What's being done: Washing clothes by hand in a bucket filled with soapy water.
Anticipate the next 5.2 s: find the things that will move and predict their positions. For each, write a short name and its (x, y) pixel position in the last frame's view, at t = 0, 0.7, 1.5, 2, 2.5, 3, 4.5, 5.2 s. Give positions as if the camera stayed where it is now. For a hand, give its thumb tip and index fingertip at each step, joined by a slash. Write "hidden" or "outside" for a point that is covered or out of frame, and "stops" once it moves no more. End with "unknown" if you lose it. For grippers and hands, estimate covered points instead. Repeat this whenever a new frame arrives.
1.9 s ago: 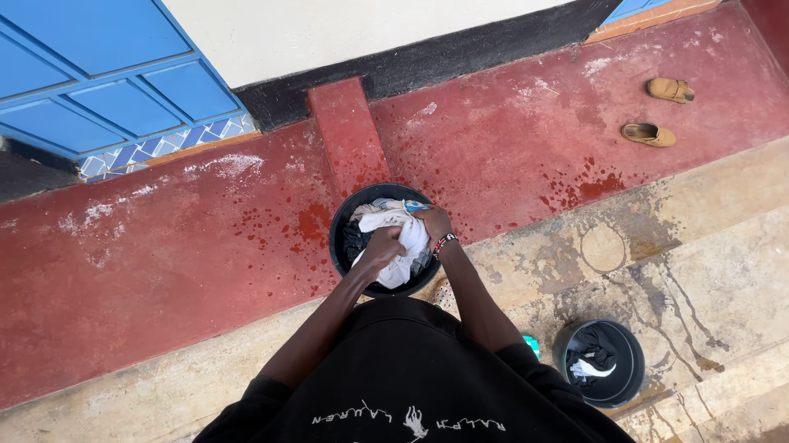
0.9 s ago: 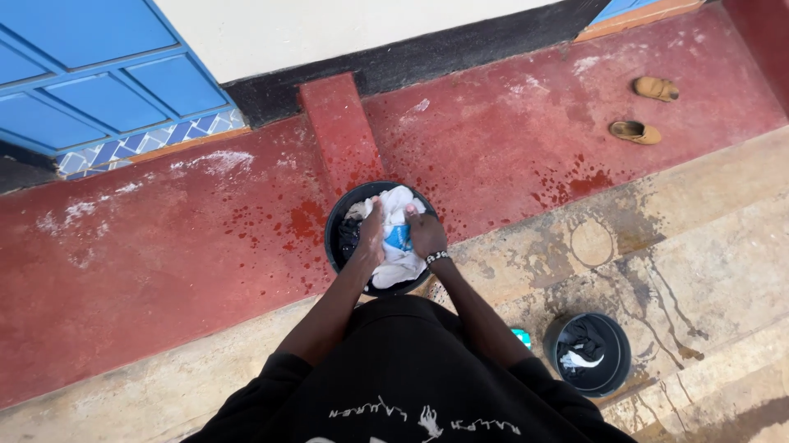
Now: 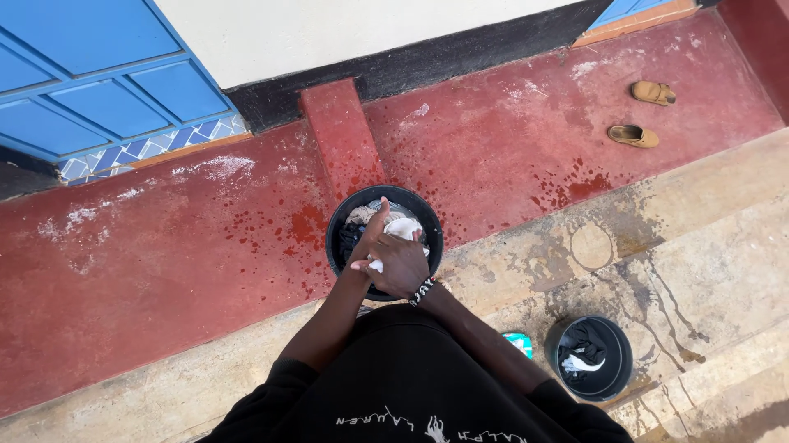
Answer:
white garment with blue patch: (399, 235) (410, 235) (411, 237) (414, 236) (392, 233) (405, 239) (414, 250) (417, 242)
left hand: (383, 199)/(410, 221) (414, 205)/(416, 213) (396, 206)/(401, 208) (412, 249)/(406, 245) (382, 200)/(411, 219) (403, 205)/(414, 212) (402, 206)/(418, 227) (401, 194)/(404, 215)
right hand: (356, 264)/(375, 255) (417, 186)/(403, 192) (420, 207)/(422, 222) (421, 211)/(420, 198) (363, 258)/(377, 252) (410, 195)/(409, 208) (405, 212)/(419, 194) (424, 195)/(432, 191)

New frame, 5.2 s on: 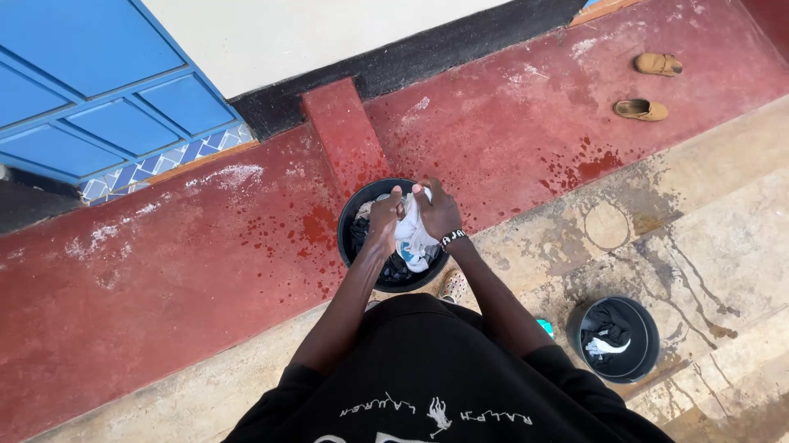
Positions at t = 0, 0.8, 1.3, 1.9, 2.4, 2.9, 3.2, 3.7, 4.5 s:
white garment with blue patch: (413, 236) (407, 246) (420, 231) (399, 227) (406, 235) (390, 246) (390, 248) (396, 246) (409, 250)
left hand: (395, 191)/(399, 211) (414, 233)/(404, 217) (415, 243)/(402, 234) (341, 219)/(347, 218) (371, 225)/(365, 215) (355, 223)/(351, 213) (359, 227)/(357, 219) (377, 216)/(381, 213) (412, 243)/(405, 240)
right hand: (415, 189)/(424, 185) (417, 197)/(409, 196) (426, 184)/(417, 181) (468, 181)/(465, 180) (465, 210)/(458, 213) (446, 241)/(452, 240) (431, 252)/(443, 265) (430, 237)/(425, 241) (418, 225)/(409, 227)

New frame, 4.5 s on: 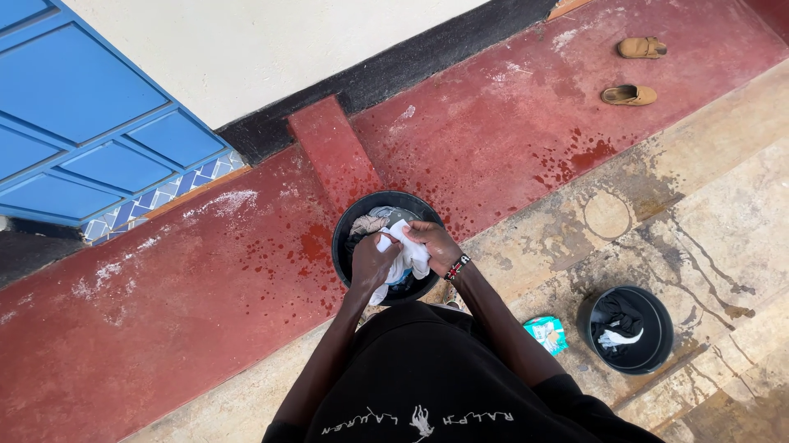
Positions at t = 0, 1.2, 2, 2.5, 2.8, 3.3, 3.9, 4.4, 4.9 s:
white garment with blue patch: (401, 253) (397, 259) (391, 255) (393, 254) (392, 258) (397, 257) (392, 252) (394, 248) (396, 274)
left hand: (402, 246)/(396, 244) (366, 234)/(370, 233) (390, 243)/(393, 243) (393, 247)/(396, 246) (390, 250)/(393, 246) (399, 249)/(403, 247) (383, 240)/(383, 232) (380, 219)/(378, 224) (380, 205)/(389, 213)
right hand: (407, 228)/(399, 231) (417, 234)/(414, 236) (398, 243)/(401, 232) (398, 261)/(398, 232) (396, 258)/(394, 234) (401, 247)/(410, 242) (405, 260)/(410, 247) (403, 221)/(404, 232) (386, 213)/(394, 225)

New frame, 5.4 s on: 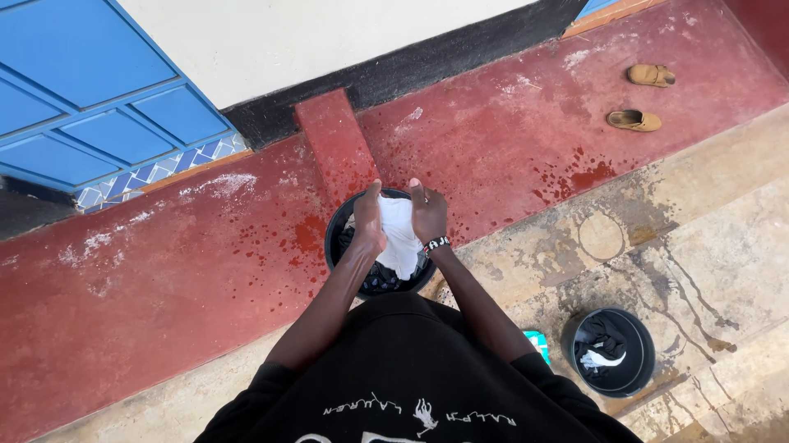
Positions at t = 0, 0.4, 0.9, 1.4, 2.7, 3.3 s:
white garment with blue patch: (398, 237) (408, 241) (401, 262) (396, 246) (408, 244) (400, 240)
left hand: (376, 185)/(383, 193) (370, 188)/(380, 199) (388, 194)/(399, 201) (385, 187)/(389, 201) (395, 208)/(410, 230) (384, 206)/(392, 206)
right hand: (411, 181)/(412, 200) (369, 214)/(381, 223) (380, 204)/(389, 213) (394, 225)/(396, 196) (398, 209)/(407, 198) (396, 203)/(409, 205)

